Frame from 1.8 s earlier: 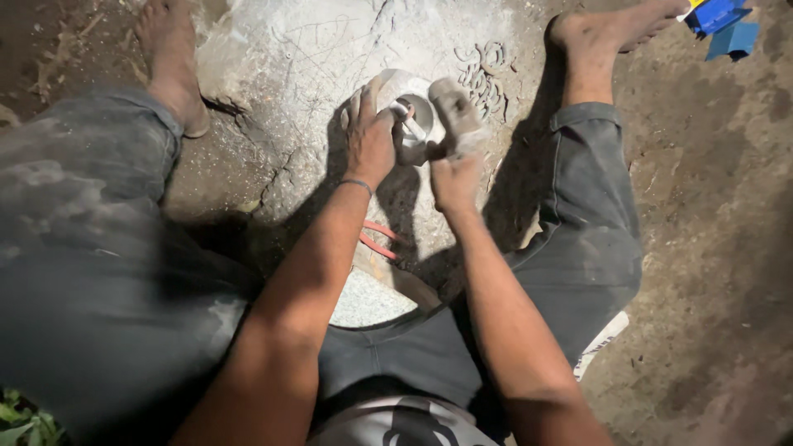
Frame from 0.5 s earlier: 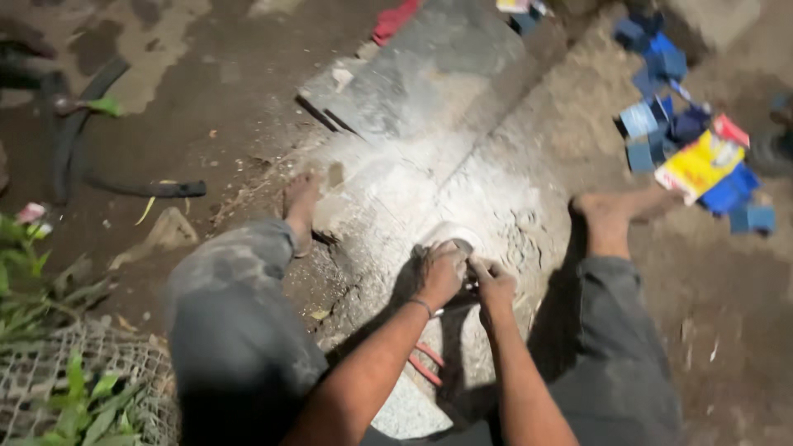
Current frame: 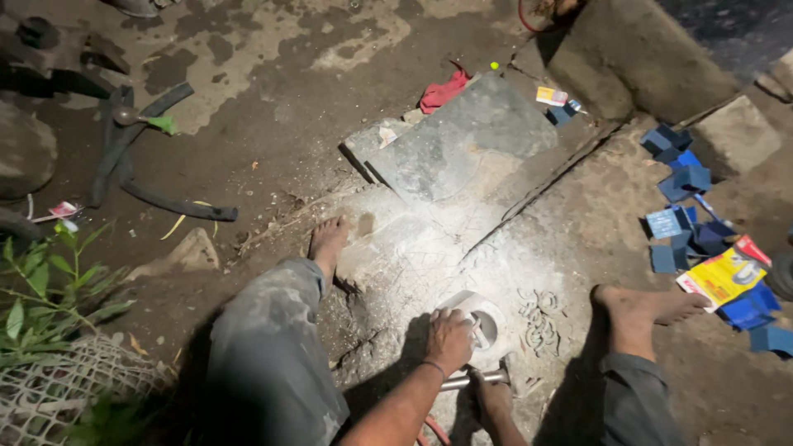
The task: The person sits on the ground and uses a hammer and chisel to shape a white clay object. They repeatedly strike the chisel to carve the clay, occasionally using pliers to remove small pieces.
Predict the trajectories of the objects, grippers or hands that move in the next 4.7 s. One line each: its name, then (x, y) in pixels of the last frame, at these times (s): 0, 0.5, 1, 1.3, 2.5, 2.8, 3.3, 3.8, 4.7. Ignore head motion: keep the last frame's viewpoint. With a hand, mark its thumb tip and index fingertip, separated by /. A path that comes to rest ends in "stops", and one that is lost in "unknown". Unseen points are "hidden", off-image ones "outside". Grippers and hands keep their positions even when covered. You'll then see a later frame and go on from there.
small steel hammer: (481, 377) (518, 392) (515, 368) (481, 356) (482, 362) (501, 360) (503, 396) hidden hidden
left hand: (473, 337)/(471, 334) (469, 337)/(468, 331) (463, 337)/(461, 333) (467, 346)/(463, 332) (463, 341)/(461, 338) (465, 340)/(461, 333) (480, 339)/(475, 337) (517, 371)/(521, 366) (454, 287)/(451, 279)
right hand: (474, 369)/(475, 387) (517, 369)/(510, 375) (497, 364)/(495, 387) (471, 360)/(472, 380) (474, 363)/(474, 379) (481, 366)/(480, 383) (490, 394)/(500, 408) (529, 383)/(524, 359) (469, 357)/(477, 353)

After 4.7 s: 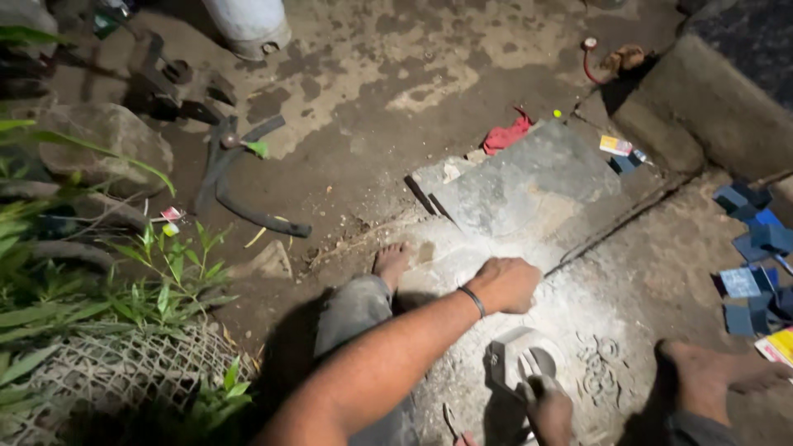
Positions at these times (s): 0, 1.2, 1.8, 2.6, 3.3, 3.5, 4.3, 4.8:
small steel hammer: hidden hidden hidden (555, 421) (540, 413) (526, 422) (550, 416) (527, 360)
small curved copper piece: hidden hidden hidden (597, 297) (587, 314) (561, 306) (506, 321) hidden
left hand: (525, 299)/(521, 291) (516, 320)/(514, 309) (525, 320)/(533, 309) (595, 307)/(601, 307) (586, 316)/(587, 310) (561, 313)/(557, 305) (505, 324)/(500, 323) (502, 323)/(502, 321)
right hand: (529, 376)/(537, 373) (535, 379)/(541, 379) (550, 350)/(556, 363) (538, 401)/(543, 407) (528, 392)/(534, 399) (521, 409)/(531, 430) (540, 404)/(545, 424) (525, 356)/(524, 358)

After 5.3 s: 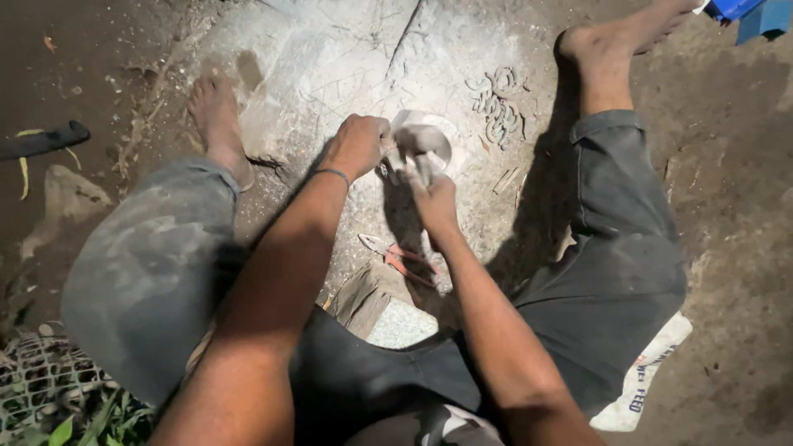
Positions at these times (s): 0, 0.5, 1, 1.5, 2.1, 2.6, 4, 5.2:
small steel hammer: (425, 171) (420, 181) (447, 165) (423, 174) (429, 171) (432, 176) (427, 168) (460, 164)
left hand: (385, 142)/(385, 142) (381, 140)/(384, 138) (390, 136)/(389, 132) (383, 137)/(393, 131) (389, 135)/(394, 118) (394, 136)/(392, 131) (392, 143)/(395, 135) (389, 137)/(395, 122)
right hand: (416, 167)/(423, 192) (406, 180)/(417, 198) (437, 163)/(436, 194) (417, 175)/(426, 175) (415, 178)/(425, 185) (414, 174)/(422, 175) (414, 174)/(431, 174) (447, 180)/(442, 181)

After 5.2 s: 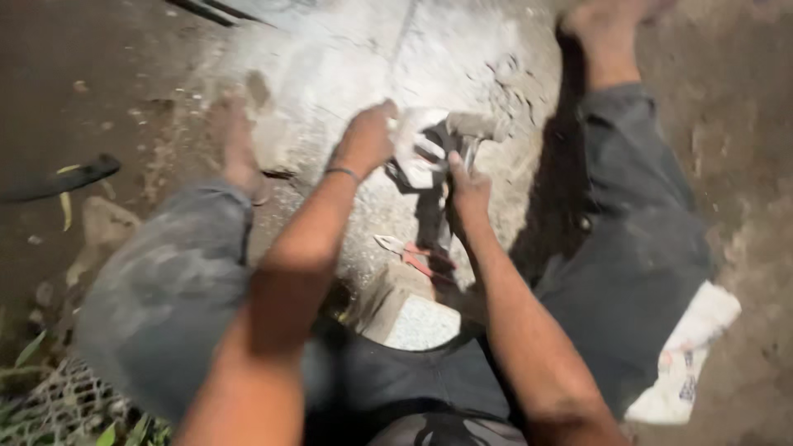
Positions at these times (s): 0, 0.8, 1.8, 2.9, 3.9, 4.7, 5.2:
small steel hammer: (465, 161) (460, 235) stops
small curved copper piece: hidden hidden hidden hidden hidden (455, 131) (408, 72)
left hand: (394, 139)/(398, 125) (397, 102)/(393, 99) (396, 102)/(397, 90) (395, 103)/(391, 99) (398, 117)/(393, 108) (446, 144)/(455, 128) (418, 74)/(420, 88)
right hand: (453, 177)/(449, 179) (410, 172)/(441, 160) (414, 174)/(440, 168) (427, 172)/(448, 168) (438, 203)/(460, 193) (471, 140)/(457, 141) (422, 276)/(437, 267)

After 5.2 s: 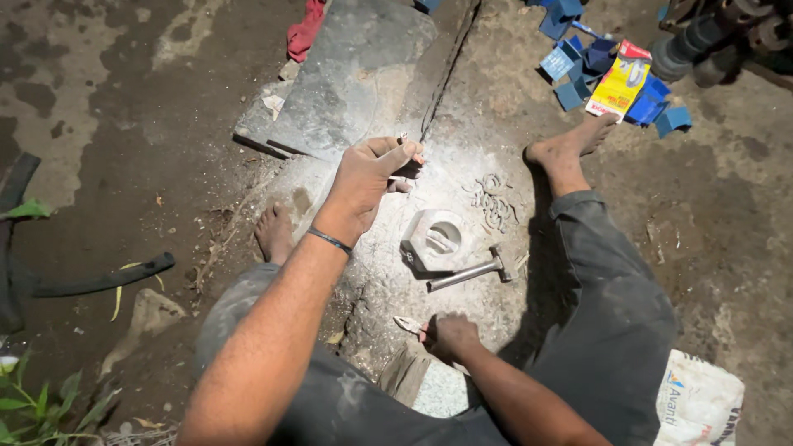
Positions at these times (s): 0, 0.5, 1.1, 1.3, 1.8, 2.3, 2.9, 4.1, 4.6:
red-handled pliers: (426, 332) (421, 334) (426, 291) (438, 229) (445, 220) (448, 215) (438, 222) (416, 271) (452, 264)
small curved copper piece: (406, 147) (403, 149) (399, 151) (398, 154) (397, 158) (400, 166) (399, 170) hidden (393, 145)
left hand: (414, 148)/(415, 158) (426, 191)/(427, 187) (404, 150)/(406, 159) (399, 148)/(401, 158) (398, 152)/(397, 159) (401, 157)/(400, 167) (399, 159)/(398, 162) (366, 141)/(369, 153) (388, 151)/(395, 145)
right hand: (426, 339)/(438, 330) (422, 344)/(427, 340) (424, 304)/(422, 303) (430, 275)/(428, 281) (449, 260)/(451, 237) (460, 261)/(462, 227) (447, 257)/(448, 244) (416, 319)/(435, 347) (448, 304)/(453, 302)

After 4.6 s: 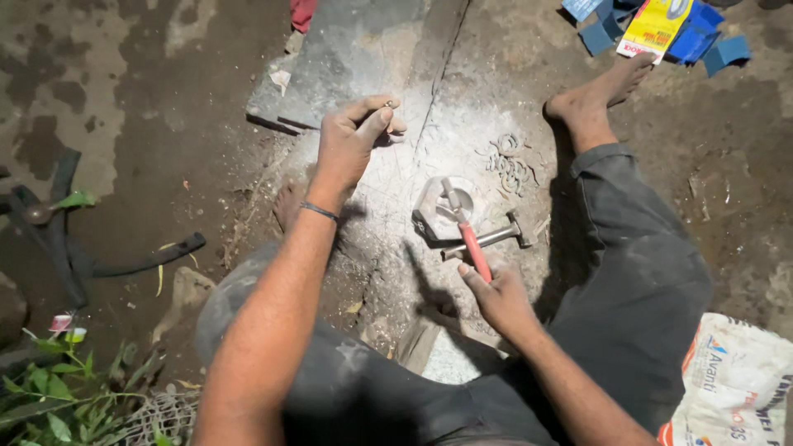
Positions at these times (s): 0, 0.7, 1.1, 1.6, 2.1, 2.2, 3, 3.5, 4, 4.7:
small steel hammer: (491, 238) (491, 238) (491, 238) (491, 238) (491, 238) (491, 238) (491, 238) (491, 238) (491, 238) (478, 208)
red-handled pliers: (466, 228) (478, 190) (475, 189) (463, 190) (460, 184) (453, 190) (452, 223) (448, 254) (436, 251) (428, 272)
small curved copper piece: (392, 107) (418, 141) (425, 149) (420, 151) (417, 136) (411, 136) (382, 134) (389, 126) (396, 118) (413, 184)
left hand: (386, 113)/(394, 106) (417, 144)/(429, 140) (421, 154)/(431, 143) (416, 153)/(422, 144) (400, 135)/(424, 113) (409, 146)/(429, 114) (358, 149)/(364, 144) (378, 116)/(375, 117) (402, 112)/(399, 116) (412, 180)/(412, 177)
right hand: (463, 269)/(469, 267) (483, 236)/(488, 200) (493, 233)/(492, 195) (478, 235)/(481, 203) (458, 231)/(448, 238) (454, 233)/(442, 240) (456, 253)/(480, 272) (451, 266)/(452, 255) (447, 269)/(458, 270) (483, 231)/(486, 247)

